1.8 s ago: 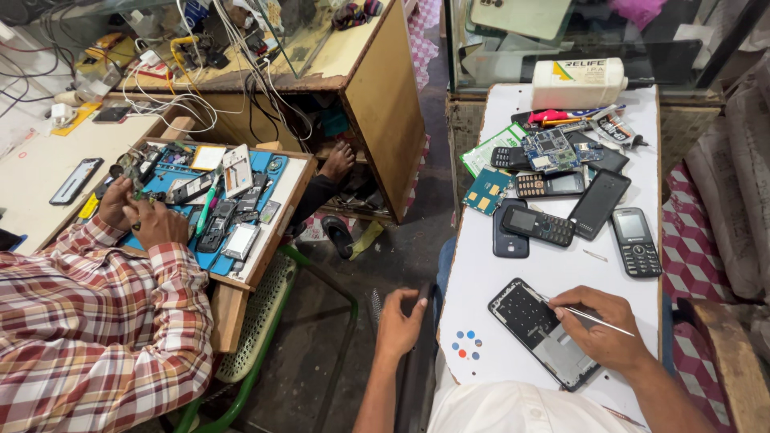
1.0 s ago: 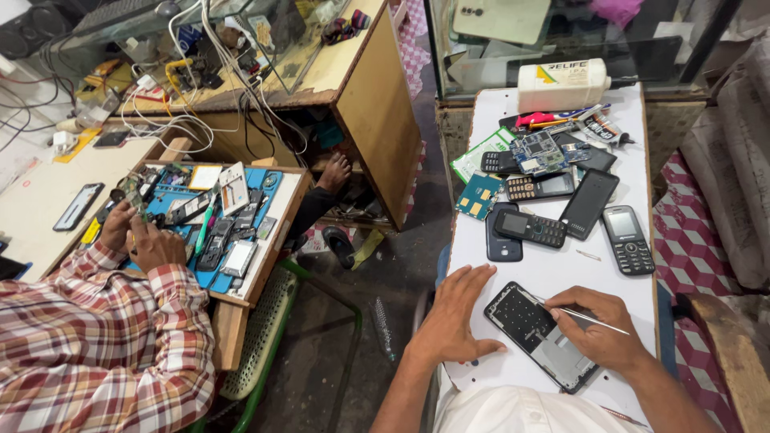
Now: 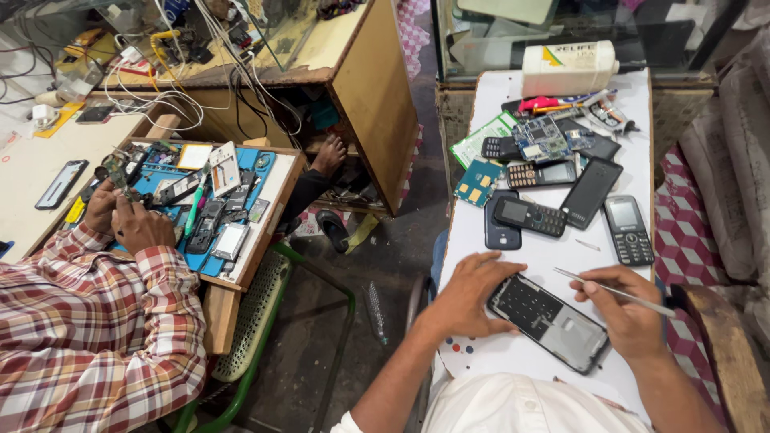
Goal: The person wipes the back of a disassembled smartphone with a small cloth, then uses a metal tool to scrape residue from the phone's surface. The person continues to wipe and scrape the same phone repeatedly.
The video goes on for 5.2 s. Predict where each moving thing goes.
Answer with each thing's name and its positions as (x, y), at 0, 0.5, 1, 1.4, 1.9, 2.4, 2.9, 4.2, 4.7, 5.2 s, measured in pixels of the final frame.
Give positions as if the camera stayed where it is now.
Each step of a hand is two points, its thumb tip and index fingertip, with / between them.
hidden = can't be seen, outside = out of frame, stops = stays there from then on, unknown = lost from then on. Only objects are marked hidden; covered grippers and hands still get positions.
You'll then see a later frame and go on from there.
disassembled smartphone frame: (549, 322) (570, 307) (563, 311) (566, 312) (567, 311) (567, 309) (569, 306) (559, 302) stops
thin metal scraping tool: (615, 292) (581, 312) (558, 309) (563, 310) (564, 305) (562, 303) (562, 297) (629, 307) (670, 307) (636, 302)
left hand: (514, 335)/(523, 269) (530, 342)/(514, 267) (520, 336)/(509, 259) (520, 337)/(511, 267) (521, 338)/(512, 272) (523, 336)/(511, 268) (525, 337)/(511, 265) (521, 331)/(513, 272) (522, 331)/(521, 267) (519, 330)/(512, 259)
right hand: (586, 287)/(582, 279) (559, 304)/(562, 291) (535, 305)/(537, 297) (536, 307)/(537, 299) (536, 305)/(536, 299) (535, 302)/(536, 296) (537, 295)/(535, 289) (602, 297)/(606, 289) (635, 291)/(640, 285) (609, 292)/(608, 284)

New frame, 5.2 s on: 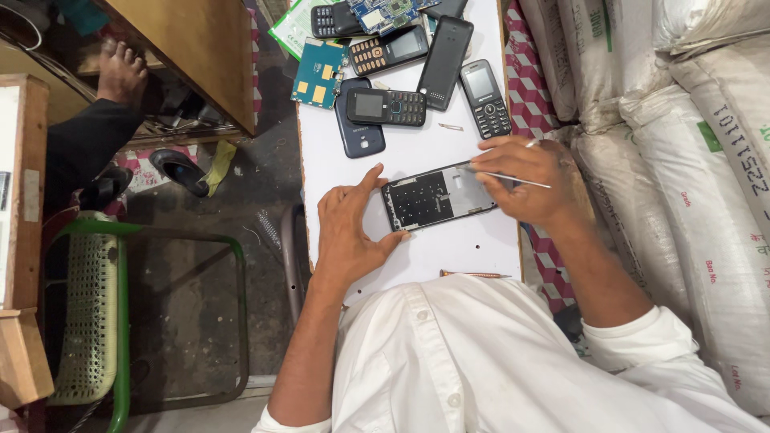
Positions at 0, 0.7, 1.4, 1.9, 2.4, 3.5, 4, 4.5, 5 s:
disassembled smartphone frame: (439, 196) (440, 196) (442, 198) (442, 199) (443, 211) (439, 221) stops
thin metal scraping tool: (507, 177) (500, 180) (473, 184) (434, 184) (502, 182) (429, 194) (482, 195) (450, 194) (430, 194)
left hand: (405, 240)/(378, 166) (405, 240)/(381, 173) (406, 237)/(385, 180) (409, 236)/(387, 178) (403, 248)/(388, 198) (396, 248)/(386, 205) (395, 248)/(385, 205) (397, 247)/(389, 190) (398, 247)/(388, 189)
right hand: (481, 174)/(479, 166) (466, 177)/(471, 171) (439, 182)/(444, 179) (436, 182)/(431, 175) (467, 185)/(465, 176) (411, 197)/(403, 191) (452, 197)/(446, 187) (428, 196)/(422, 188) (409, 198)/(401, 190)

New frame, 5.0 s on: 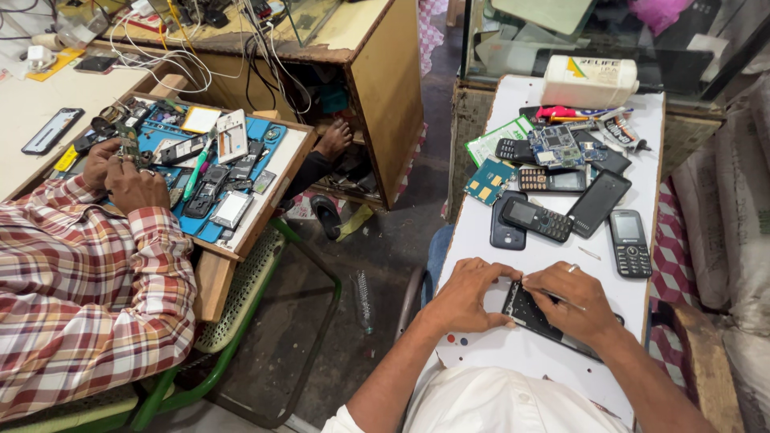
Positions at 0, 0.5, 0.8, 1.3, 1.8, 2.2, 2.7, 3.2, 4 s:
disassembled smartphone frame: (559, 322) (560, 319) (560, 319) (561, 317) (560, 317) (564, 315) (562, 315) (557, 307) (530, 300)
thin metal scraping tool: (553, 296) (555, 296) (554, 289) (559, 290) (619, 308) (632, 305) (630, 308) (629, 307) (585, 315)
left hand: (510, 329)/(519, 277) (512, 329)/(519, 275) (510, 330)/(517, 276) (511, 330)/(518, 278) (510, 329)/(515, 280) (512, 329)/(518, 276) (514, 328)/(519, 272) (514, 303)/(512, 274) (526, 376)/(501, 245)
right hand: (532, 292)/(528, 282) (530, 298)/(525, 287) (530, 291)/(529, 281) (534, 287)/(538, 280) (582, 302)/(589, 295) (591, 301)/(596, 294) (590, 301)/(595, 293) (585, 299)/(589, 293) (547, 307)/(552, 304)

